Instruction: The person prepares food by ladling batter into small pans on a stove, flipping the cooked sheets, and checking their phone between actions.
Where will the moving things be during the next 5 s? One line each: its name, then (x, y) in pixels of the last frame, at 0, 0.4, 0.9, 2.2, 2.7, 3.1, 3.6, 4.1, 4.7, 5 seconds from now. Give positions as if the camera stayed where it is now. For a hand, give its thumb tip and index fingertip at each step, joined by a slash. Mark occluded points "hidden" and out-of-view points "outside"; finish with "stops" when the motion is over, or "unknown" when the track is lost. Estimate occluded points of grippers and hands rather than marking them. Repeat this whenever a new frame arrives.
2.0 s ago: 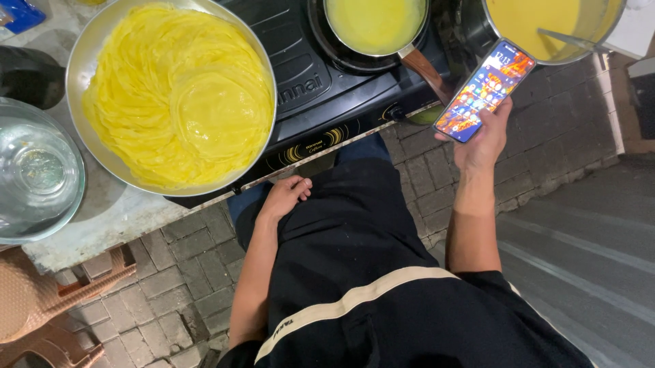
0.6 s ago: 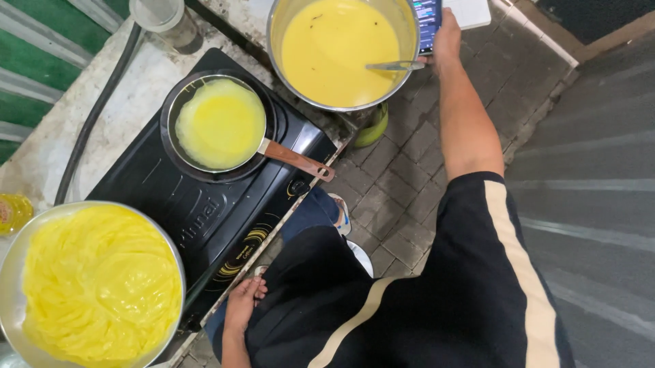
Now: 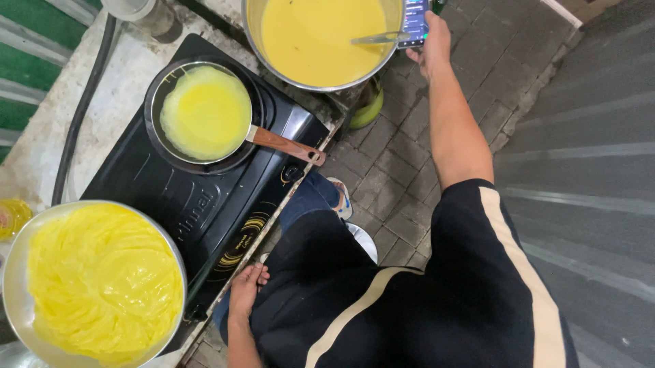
smartphone: (413, 18) (408, 35) (407, 40) (407, 45) (418, 66) (423, 80) (421, 92) stops
right hand: (428, 17)/(421, 22) (416, 37)/(408, 37) (412, 49)/(408, 47) (419, 50)/(413, 38) (430, 77)/(426, 61) (431, 98)/(433, 76) (429, 111)/(430, 89) (428, 115)/(430, 92) stops

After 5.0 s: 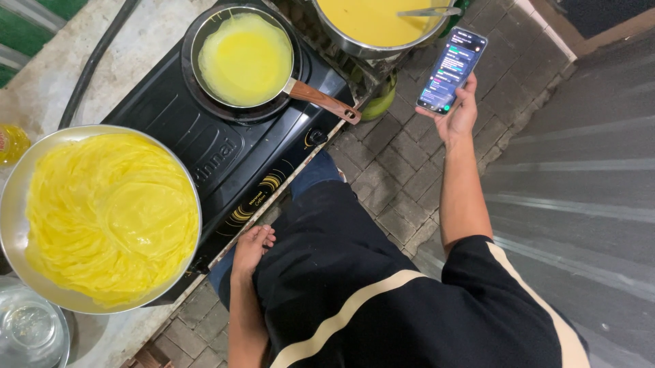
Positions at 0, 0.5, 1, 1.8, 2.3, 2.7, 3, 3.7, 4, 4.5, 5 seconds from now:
smartphone: (452, 71) (450, 72) (449, 76) (447, 76) (446, 78) (443, 80) (441, 79) (442, 82) (440, 83) (435, 87) (433, 82)
right hand: (456, 90)/(460, 71) (455, 91)/(460, 73) (451, 90)/(462, 75) (443, 93)/(458, 75) (443, 95)/(460, 79) (440, 95)/(458, 78) (440, 94)/(456, 78) (438, 97)/(455, 80) (438, 96)/(453, 81) (429, 107)/(448, 87) (422, 111)/(446, 82)

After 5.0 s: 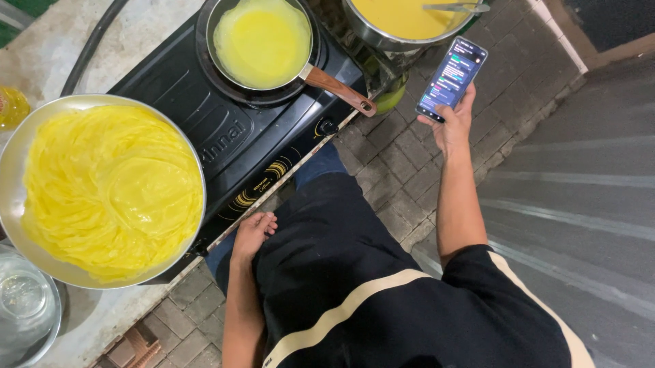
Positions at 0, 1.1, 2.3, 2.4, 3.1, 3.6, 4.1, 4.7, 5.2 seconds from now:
smartphone: (451, 80) (452, 82) (452, 80) (452, 80) (430, 115) (343, 144) stops
left hand: (270, 213)/(275, 219) (269, 213)/(275, 220) (270, 213)/(275, 220) (270, 213)/(276, 221) (328, 182)/(330, 169) (329, 165)/(324, 145) (329, 171)/(320, 146) stops
right hand: (437, 109)/(465, 81) (441, 111)/(468, 84) (439, 116)/(468, 80) (436, 116)/(468, 80) (421, 156)/(447, 117) (356, 179)/(359, 131) (356, 175)/(357, 129) (344, 179)/(353, 130) (346, 184)/(353, 129)

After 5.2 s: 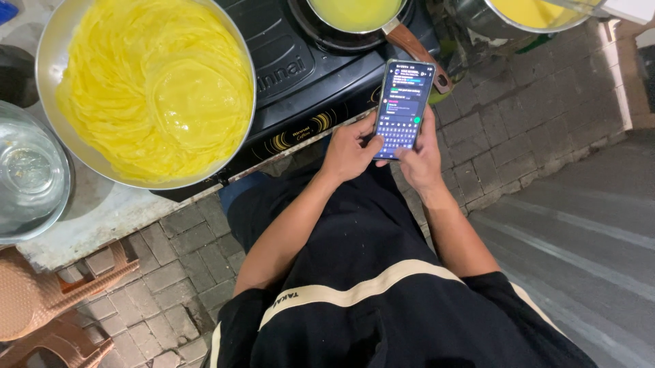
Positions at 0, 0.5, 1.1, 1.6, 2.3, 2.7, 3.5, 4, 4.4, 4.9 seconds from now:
right hand: (394, 152)/(422, 98) (396, 145)/(419, 97) (402, 144)/(420, 98) (394, 150)/(420, 97) (404, 138)/(418, 95) (397, 138)/(422, 95) (403, 147)/(417, 96) (398, 134)/(426, 97) (395, 152)/(420, 95) (394, 154)/(419, 96)

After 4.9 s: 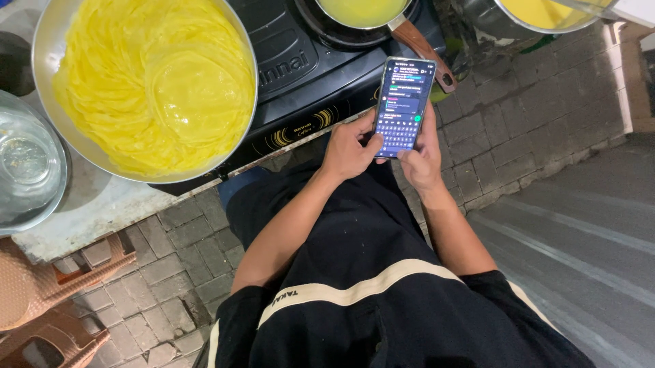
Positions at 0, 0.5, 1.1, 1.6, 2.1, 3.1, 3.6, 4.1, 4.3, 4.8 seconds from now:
smartphone: (403, 108) (404, 108) (404, 108) (404, 108) (484, 90) (505, 90) (653, 23) outside stops
small frying pan with wooden handle: (362, 4) (362, 4) (362, 4) (362, 4) (362, 4) (362, 4) (362, 4) (362, 4) (362, 4) outside
left hand: (386, 137)/(382, 105) (386, 137)/(382, 104) (386, 138)/(382, 105) (388, 136)/(383, 100) (387, 138)/(387, 115) (392, 144)/(393, 121) (290, 197)/(287, 181) (282, 190)/(273, 181) (307, 161)/(298, 151) (318, 119)/(305, 105)
right hand: (397, 154)/(424, 96) (400, 155)/(424, 95) (409, 140)/(426, 98) (403, 153)/(426, 94) (483, 127)/(513, 92) (490, 129)/(531, 98) (653, 32)/(634, 31) outside (634, 29)/(628, 47) (431, 33)/(425, 41)

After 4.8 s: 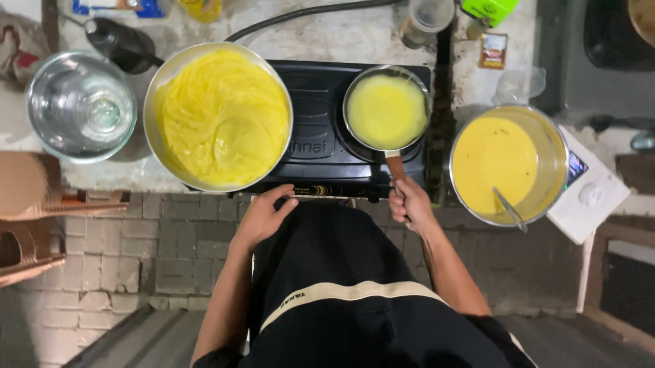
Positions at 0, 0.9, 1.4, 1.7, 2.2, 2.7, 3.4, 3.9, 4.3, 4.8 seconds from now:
small frying pan with wooden handle: (386, 108) (263, 117) (238, 131) (249, 134) (252, 137) (251, 141) (276, 132) (280, 133) (318, 104) (331, 48)
thin yellow crepe: (387, 112) (263, 124) (237, 140) (241, 142) (240, 145) (236, 148) (239, 144) (239, 143) (234, 146) (234, 146)
left hand: (295, 202)/(294, 187) (186, 143)/(191, 141) (189, 148)/(190, 155) (191, 157)/(193, 162) (194, 165)/(191, 165) (198, 166)/(195, 164) (223, 176)/(218, 170) (238, 177)/(234, 175) (211, 165)/(208, 159) (324, 159)/(324, 164)
right hand: (399, 179)/(395, 181) (277, 187)/(277, 192) (249, 205)/(249, 213) (259, 209)/(264, 215) (261, 215)/(270, 217) (260, 218)/(271, 220) (282, 215)/(292, 215) (284, 214)/(298, 211) (295, 200)/(310, 193) (461, 210)/(482, 209)

